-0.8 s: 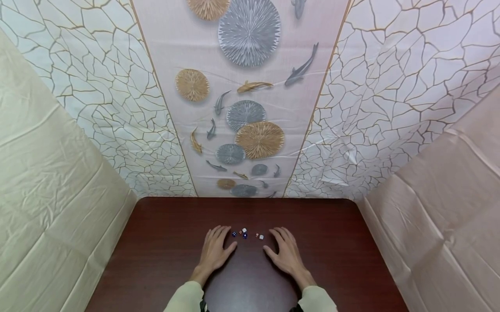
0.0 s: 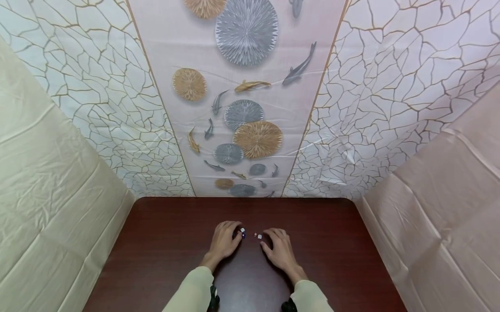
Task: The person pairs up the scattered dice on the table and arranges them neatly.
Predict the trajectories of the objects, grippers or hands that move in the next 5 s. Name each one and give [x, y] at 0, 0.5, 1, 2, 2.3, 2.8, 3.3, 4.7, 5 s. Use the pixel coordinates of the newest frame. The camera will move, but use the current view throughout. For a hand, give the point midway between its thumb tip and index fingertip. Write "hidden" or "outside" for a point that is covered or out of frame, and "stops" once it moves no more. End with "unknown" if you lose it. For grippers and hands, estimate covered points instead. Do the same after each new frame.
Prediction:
white die: [259, 237] [259, 237] [259, 237] [259, 239] [259, 246] [255, 261] [253, 265] stops
white die: [242, 230] [242, 230] [242, 230] [242, 230] [242, 230] [242, 230] [241, 229] [233, 250] [239, 259]
left hand: [246, 226] [248, 227] [248, 229] [248, 230] [247, 230] [248, 229] [247, 228] [240, 249] [245, 259]
right hand: [267, 235] [266, 235] [266, 235] [264, 238] [264, 245] [261, 259] [258, 264] stops

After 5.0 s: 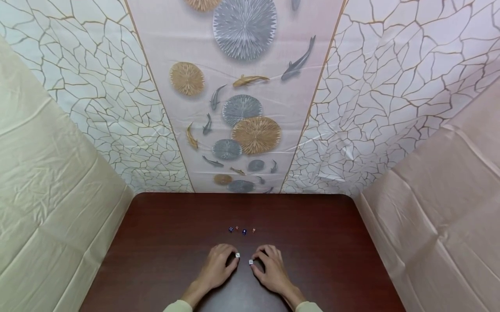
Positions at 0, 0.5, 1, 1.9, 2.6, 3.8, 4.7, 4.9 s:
white die: [237, 255] [243, 262] stops
left hand: [244, 255] [249, 260] [251, 261] stops
right hand: [257, 261] [257, 261] [257, 260] [257, 261] [263, 247] [259, 229] [260, 235] [261, 239]

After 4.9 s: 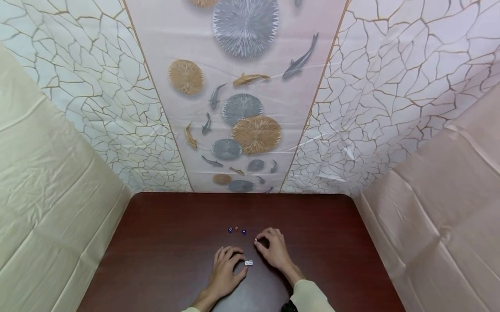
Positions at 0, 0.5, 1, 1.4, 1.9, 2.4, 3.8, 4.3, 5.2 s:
small red die: [255, 240] [254, 246] [254, 250] [252, 252] stops
left hand: [252, 262] [252, 263] [251, 261] [252, 262] [252, 262] [252, 262] [240, 228] stops
right hand: [260, 240] [259, 246] [258, 249] stops

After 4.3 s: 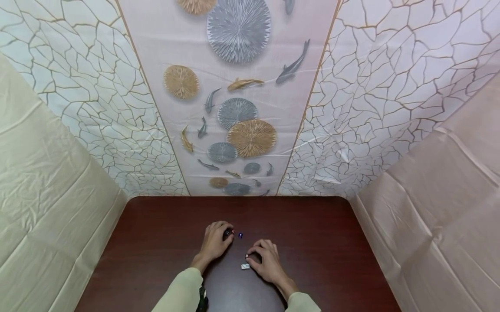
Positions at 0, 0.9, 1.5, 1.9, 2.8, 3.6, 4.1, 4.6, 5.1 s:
small red die: [233, 231] [232, 231] [233, 231] [230, 235] [238, 254] [242, 256] stops
left hand: [239, 230] [239, 230] [239, 230] [236, 235] [244, 254] [247, 254] stops

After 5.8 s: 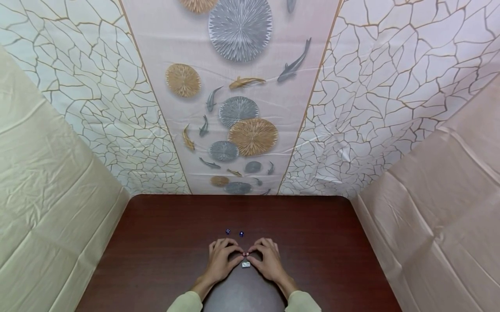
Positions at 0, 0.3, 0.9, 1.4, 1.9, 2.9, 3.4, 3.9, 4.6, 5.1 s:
dark blue die: [241, 233] [241, 233] [241, 233] [241, 233] [242, 233] [249, 239] [247, 242] stops
left hand: [249, 254] [249, 253] [249, 253] [249, 253] [249, 253] [249, 253] [248, 253] [248, 253] [233, 237] [232, 231]
right hand: [252, 253] [254, 252] [258, 242] [252, 232] [247, 233] [253, 237] [252, 241] stops

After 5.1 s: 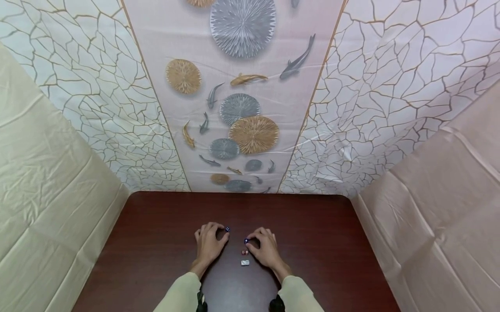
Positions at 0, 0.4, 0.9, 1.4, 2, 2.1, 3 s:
dark blue die: [227, 229] [228, 229] [232, 233] [239, 241] [243, 242] stops
left hand: [232, 229] [233, 229] [238, 233] [245, 240] stops

